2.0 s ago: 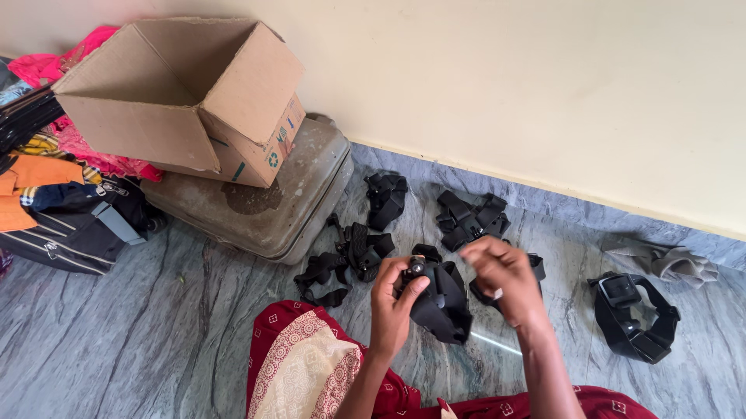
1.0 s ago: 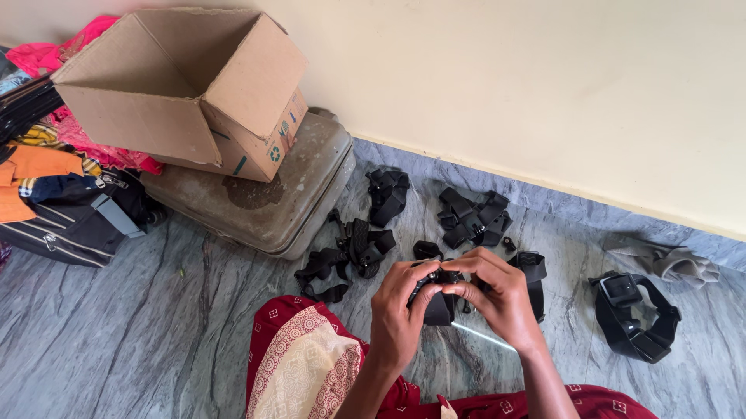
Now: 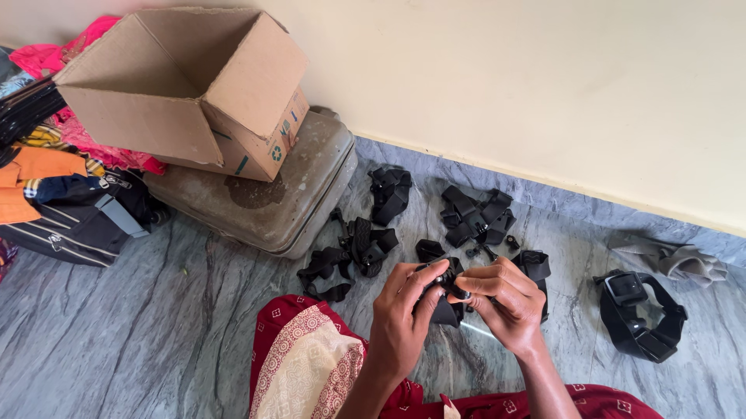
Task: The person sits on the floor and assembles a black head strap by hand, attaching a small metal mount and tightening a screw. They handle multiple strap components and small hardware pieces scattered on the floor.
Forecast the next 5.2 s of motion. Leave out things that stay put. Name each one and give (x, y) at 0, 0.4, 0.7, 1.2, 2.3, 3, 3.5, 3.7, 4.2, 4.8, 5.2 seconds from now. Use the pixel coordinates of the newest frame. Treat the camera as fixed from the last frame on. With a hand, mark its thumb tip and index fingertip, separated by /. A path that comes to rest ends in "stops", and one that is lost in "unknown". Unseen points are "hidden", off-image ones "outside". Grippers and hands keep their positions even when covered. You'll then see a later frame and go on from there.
black head strap: (445, 307) (447, 313) (450, 316) (452, 317) (449, 325) (437, 304) (442, 303) (443, 304) (457, 308) (452, 310) (458, 311)
small black and metal mount adapter: (453, 283) (463, 280) (460, 280) (457, 282) (453, 286) (452, 283) (451, 281) (450, 281) (450, 280) (450, 283) (425, 265)
black thumb screw: hidden (486, 300) (493, 288) (492, 292) (492, 294) (495, 300) (493, 303) (491, 304) (494, 306) (488, 312) (514, 241)
left hand: (438, 286)/(445, 259) (448, 293)/(449, 269) (445, 293)/(447, 269) (440, 291)/(439, 265) (437, 295)/(441, 272) (453, 297)/(443, 274) (450, 295)/(442, 272) (450, 294)/(442, 273) (447, 296)/(439, 272) (446, 293)/(441, 272) (429, 282)/(430, 265)
right hand: (457, 297)/(463, 281) (460, 291)/(459, 273) (461, 295)/(463, 254) (464, 299)/(457, 271) (459, 299)/(454, 275) (463, 291)/(469, 282) (462, 289)/(468, 282) (459, 292)/(468, 282) (467, 281)/(472, 271) (460, 292)/(454, 276) (529, 241)/(531, 237)

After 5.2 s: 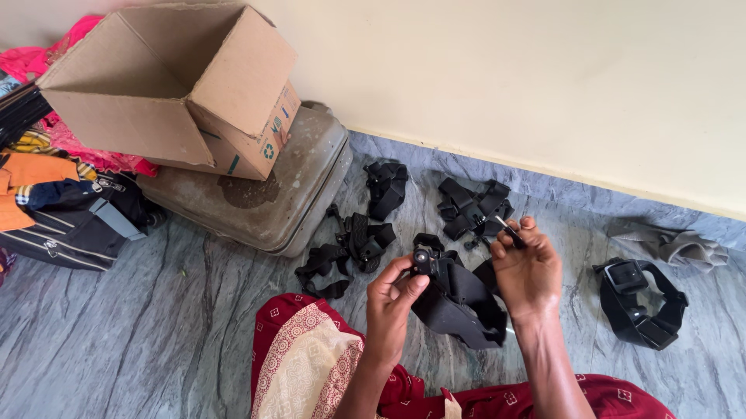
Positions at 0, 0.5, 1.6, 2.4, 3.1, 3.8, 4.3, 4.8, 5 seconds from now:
black head strap: (455, 305) (451, 310) (447, 338) (444, 339) (445, 330) (450, 327) (453, 321) stops
small black and metal mount adapter: (421, 260) (419, 261) (416, 270) (417, 277) (418, 274) stops
black thumb screw: (511, 233) (465, 268) (497, 304) (489, 307) (488, 286) (487, 268) (515, 249) (463, 278) (462, 278)
left hand: (425, 277)/(427, 259) (424, 278)/(427, 265) (415, 282)/(429, 265) (406, 286)/(430, 279) (414, 281)/(429, 271) (426, 285)/(430, 274) stops
right hand: (526, 232)/(528, 228) (466, 278)/(468, 259) (446, 303)/(461, 285) (443, 308)/(458, 296) (445, 293)/(464, 288) (476, 268)/(472, 271) (527, 246)/(523, 232) (452, 287)/(469, 268) (449, 287)/(464, 269)

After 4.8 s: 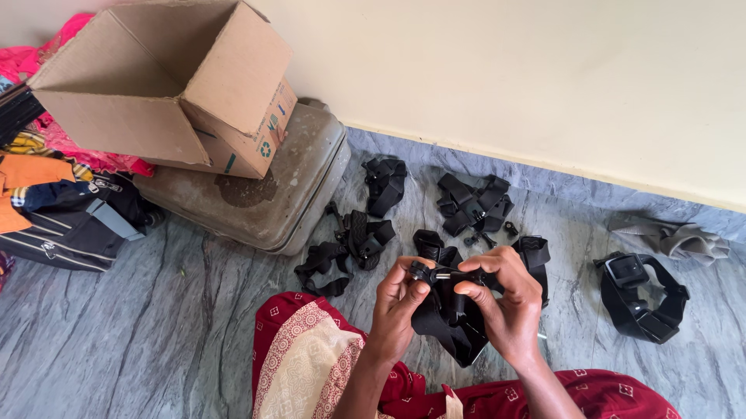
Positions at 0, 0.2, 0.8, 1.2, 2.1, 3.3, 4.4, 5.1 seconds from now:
black head strap: (450, 319) (448, 319) (446, 309) (441, 306) stops
black thumb screw: (463, 276) (462, 276) (447, 265) (444, 264) (452, 269) stops
right hand: (452, 286)/(469, 266) (449, 285)/(464, 267) (451, 285)/(462, 250) (459, 290)/(467, 262) (458, 276)/(456, 261) (457, 275)/(461, 258) (446, 269)/(457, 266) (452, 266)/(460, 270)

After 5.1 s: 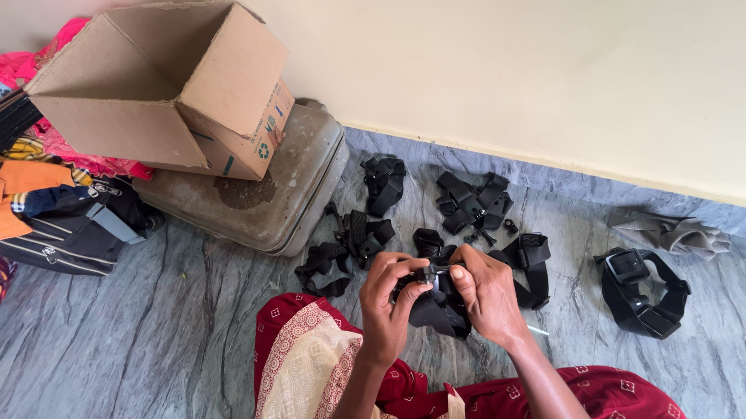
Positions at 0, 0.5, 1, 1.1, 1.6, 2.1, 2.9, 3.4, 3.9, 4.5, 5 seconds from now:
black head strap: (439, 308) (453, 309) (460, 325) (467, 320) (445, 291) (445, 309) (450, 308) (451, 324) (452, 315) (444, 335) (452, 308)
small black and metal mount adapter: (425, 275) (449, 290) (444, 277) (444, 274) (448, 262) (436, 276) (441, 283) (431, 281) (438, 287) (436, 283) (448, 299)
black thumb screw: (448, 270) (466, 284) (464, 281) (464, 277) (462, 260) (453, 273) hidden hidden hidden (454, 281) hidden
left hand: (426, 281)/(423, 265) (448, 295)/(450, 263) (455, 287)/(454, 268) (471, 311)/(449, 258) (395, 283)/(420, 250) (448, 287)/(440, 271) (442, 287)/(446, 271) (446, 294)/(442, 275) (447, 291)/(447, 279) (444, 304)/(439, 275) (441, 299)/(448, 282)
right hand: (452, 265)/(460, 269) (476, 263)/(490, 284) (471, 265)/(488, 281) (472, 260)/(491, 277) (469, 249)/(487, 265) (459, 253)/(473, 269) (457, 249)/(470, 277) (456, 258)/(473, 278) (461, 254)/(476, 278) (459, 263)/(476, 280) (461, 254)/(474, 283)

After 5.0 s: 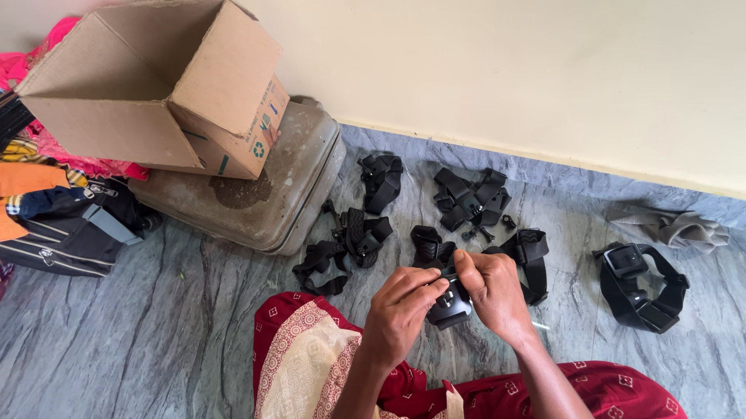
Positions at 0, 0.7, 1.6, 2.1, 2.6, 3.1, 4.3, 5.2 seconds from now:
black head strap: (450, 305) (449, 325) (443, 297) (411, 305) (434, 304) (433, 298) (425, 303) (425, 304)
small black and metal mount adapter: (445, 297) (431, 285) (425, 280) (378, 311) (411, 278) (399, 264) (412, 259) (411, 259)
black thumb screw: hidden hidden (444, 246) (444, 247) (445, 248) (444, 248) (448, 268) (444, 267)
left hand: (438, 297)/(446, 279) (444, 293)/(446, 281) (430, 287)/(419, 260) (348, 268)/(370, 254) (423, 283)/(403, 271) (407, 272)/(390, 244) (415, 274)/(413, 275) (418, 275)/(411, 272)
right hand: (459, 251)/(472, 280) (455, 267)/(474, 278) (435, 271)/(444, 267) (413, 306)/(418, 292) (436, 270)/(444, 274) (439, 270)/(447, 268) (451, 285)/(457, 239) (455, 290)/(451, 269)

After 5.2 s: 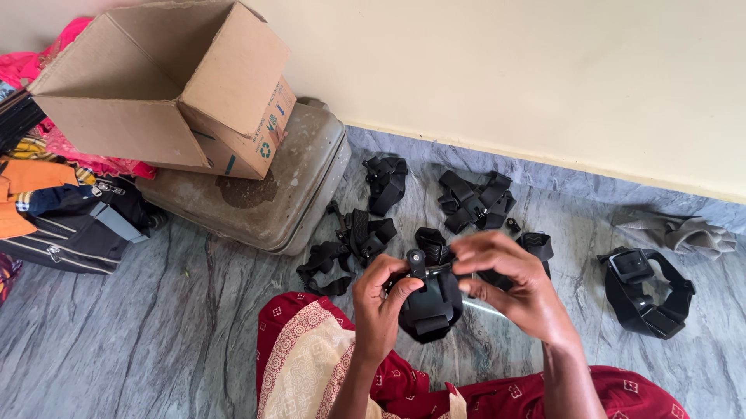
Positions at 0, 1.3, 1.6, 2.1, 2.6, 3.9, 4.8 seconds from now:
black head strap: (430, 306) (436, 306) (438, 309) (439, 310) (440, 311) (446, 317) (445, 291)
small black and metal mount adapter: (416, 261) (423, 268) (425, 269) (426, 267) (426, 264) (424, 267) (421, 281)
black thumb screw: (449, 269) (457, 275) (459, 277) (459, 275) (458, 274) (455, 265) (447, 249)
left hand: (423, 277)/(416, 274) (428, 284)/(419, 280) (430, 287)/(421, 282) (430, 284)/(423, 280) (430, 281)/(426, 278) (430, 280)/(427, 255) (431, 292)/(422, 266)
right hand: (460, 292)/(457, 271) (451, 290)/(461, 267) (459, 287)/(464, 270) (459, 287)/(464, 267) (464, 294)/(464, 257) (455, 277)/(458, 257) (437, 281)/(449, 275)

